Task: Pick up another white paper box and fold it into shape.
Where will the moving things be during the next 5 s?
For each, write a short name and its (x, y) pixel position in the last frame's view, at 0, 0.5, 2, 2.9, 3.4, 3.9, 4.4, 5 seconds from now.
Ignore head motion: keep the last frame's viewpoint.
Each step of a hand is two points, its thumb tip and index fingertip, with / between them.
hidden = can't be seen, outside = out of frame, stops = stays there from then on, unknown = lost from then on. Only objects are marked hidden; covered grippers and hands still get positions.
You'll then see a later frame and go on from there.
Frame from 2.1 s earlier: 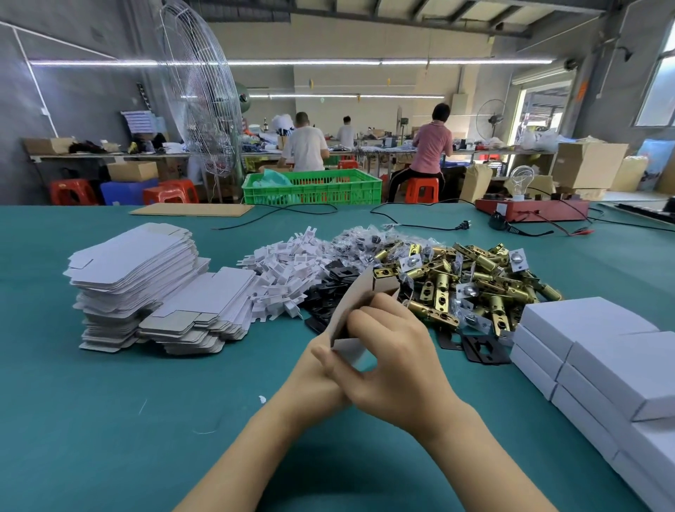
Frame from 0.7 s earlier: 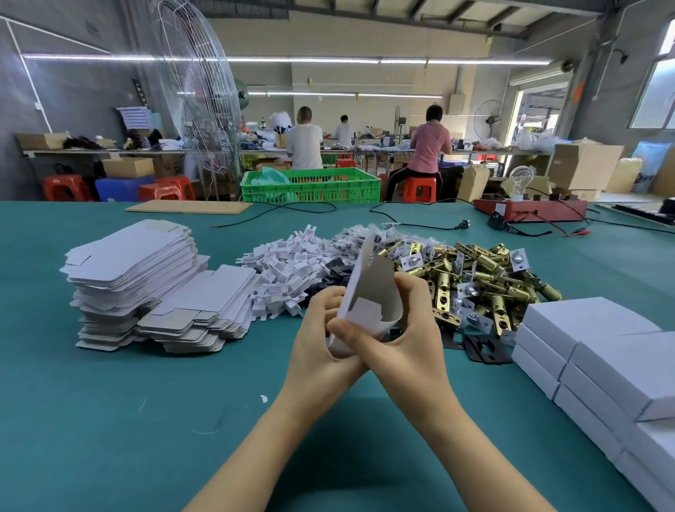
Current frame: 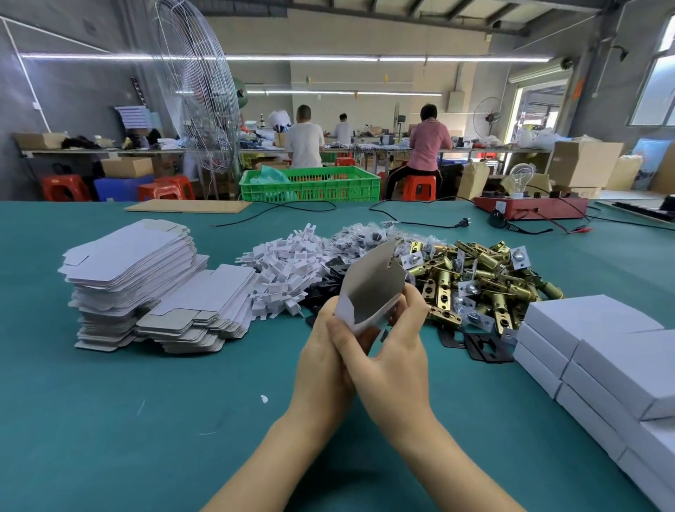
white paper box: (367, 306) (364, 331) (373, 342) (381, 348) (381, 354) (374, 358) (365, 370) (367, 373)
left hand: (376, 329)/(375, 302) (362, 309)/(367, 300) (355, 309)/(360, 288) (362, 309)/(370, 289) (366, 308)/(374, 289) (350, 298)/(345, 266) (341, 289)/(345, 274) (354, 285)/(361, 292)
right hand: (326, 322)/(389, 274) (386, 297)/(385, 265) (398, 299)/(392, 276) (413, 277)/(412, 270) (405, 277)/(397, 279) (384, 285)/(380, 283) (380, 289)/(372, 287) (393, 289)/(377, 288)

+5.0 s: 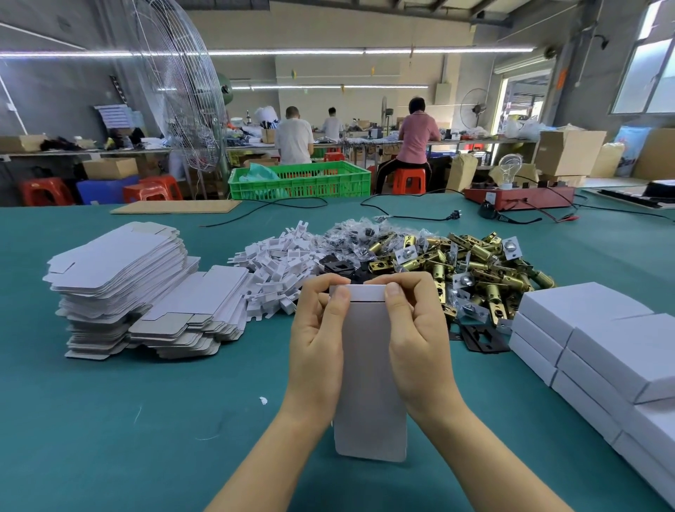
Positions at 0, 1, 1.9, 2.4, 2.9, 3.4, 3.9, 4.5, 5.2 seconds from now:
white paper box: (369, 369) (367, 374) (368, 378) (370, 381) (375, 381) (382, 367) (313, 295) (379, 292) (371, 322)
left hand: (353, 282)/(361, 288) (342, 291)/(358, 290) (338, 297)/(359, 294) (342, 293)/(361, 303) (362, 299)/(371, 307) (383, 314)/(367, 281) (263, 301)/(254, 316) (387, 341)/(324, 283) (366, 350)/(367, 320)
right hand: (391, 284)/(375, 284) (390, 286)/(385, 287) (377, 291)/(376, 294) (376, 288)/(380, 300) (379, 286)/(383, 298) (396, 276)/(401, 288) (356, 309)/(392, 297) (377, 300)/(395, 308) (340, 333)/(378, 300)

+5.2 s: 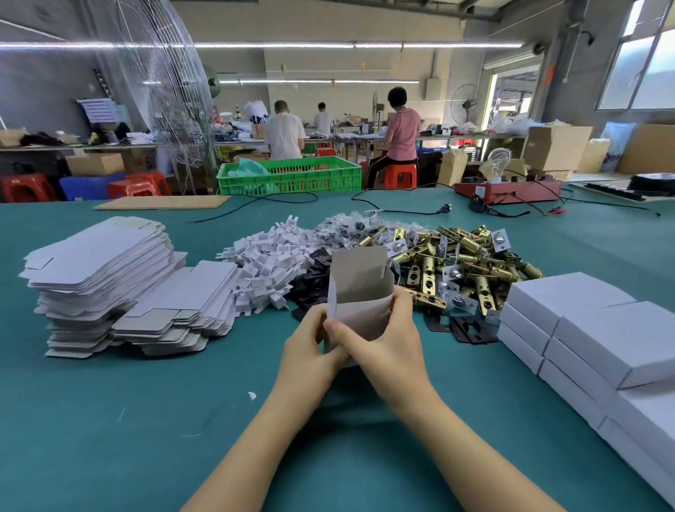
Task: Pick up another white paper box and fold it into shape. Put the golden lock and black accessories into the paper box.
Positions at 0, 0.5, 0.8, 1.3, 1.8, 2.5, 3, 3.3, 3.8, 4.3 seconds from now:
white paper box: (360, 315) (355, 319) (352, 323) (347, 321) (348, 324) (356, 330) stops
golden lock latch: (426, 300) (426, 300) (426, 300) (426, 300) (409, 299) (421, 223) (375, 241) (363, 259) (362, 272) (351, 289)
left hand: (355, 343)/(355, 313) (339, 339)/(341, 298) (363, 336)/(336, 332) (354, 331)/(342, 315) (359, 333)/(339, 308) (366, 355)/(359, 320) (370, 352)/(360, 318) stops
right hand: (328, 326)/(366, 292) (329, 326)/(369, 289) (364, 298)/(363, 298) (440, 297)/(443, 287) (427, 308)/(438, 302) (462, 211)/(453, 226) (411, 210)/(409, 223) (390, 225)/(391, 238) (371, 231)/(387, 231) (350, 272)/(371, 260)

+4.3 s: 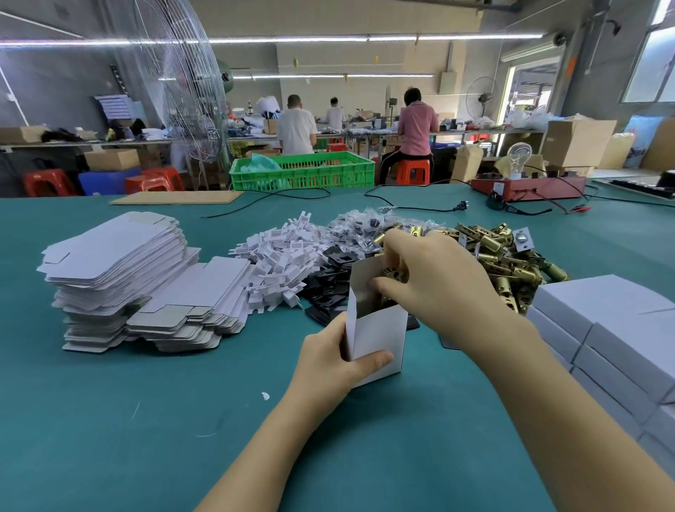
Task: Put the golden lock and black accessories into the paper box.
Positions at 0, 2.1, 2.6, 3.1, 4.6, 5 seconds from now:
small white plastic piece: hidden hidden hidden (294, 240) (360, 302) hidden

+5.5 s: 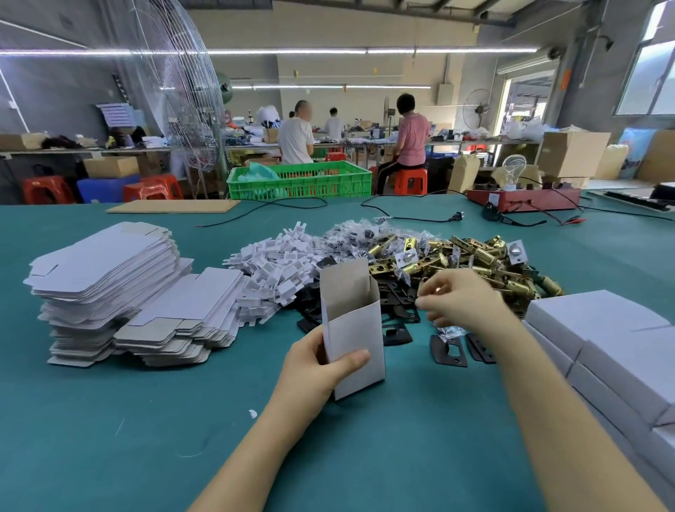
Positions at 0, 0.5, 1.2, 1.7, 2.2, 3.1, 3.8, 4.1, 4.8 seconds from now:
black strike plate: (395, 336) (392, 336) (426, 304) (421, 244) (359, 297) hidden hidden hidden hidden
right hand: (417, 301)/(418, 299) (386, 332)/(385, 328) (440, 285)/(416, 294) (427, 237)/(416, 232) (362, 275)/(351, 279) (345, 294)/(335, 298) (442, 243)/(439, 250) (408, 252)/(403, 255) (379, 270)/(375, 276)

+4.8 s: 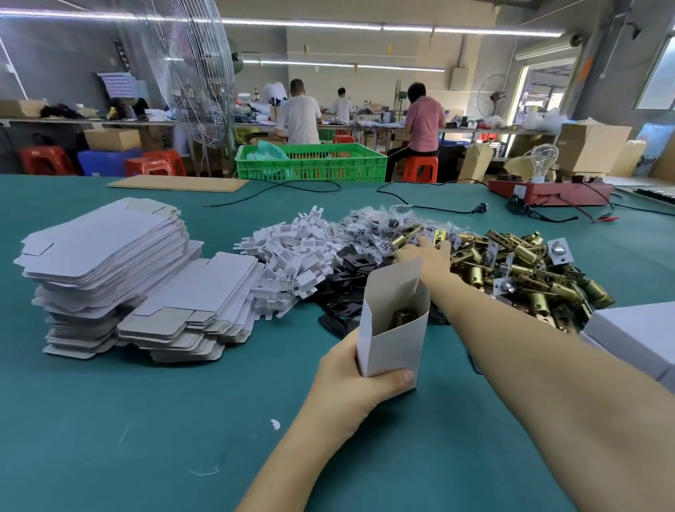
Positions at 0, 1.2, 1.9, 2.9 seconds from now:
small clear bag of screws: hidden (440, 231) (408, 294) hidden
right hand: (406, 264)/(400, 270) (436, 216)/(442, 208) (423, 277)/(405, 268) (387, 283)/(384, 287)

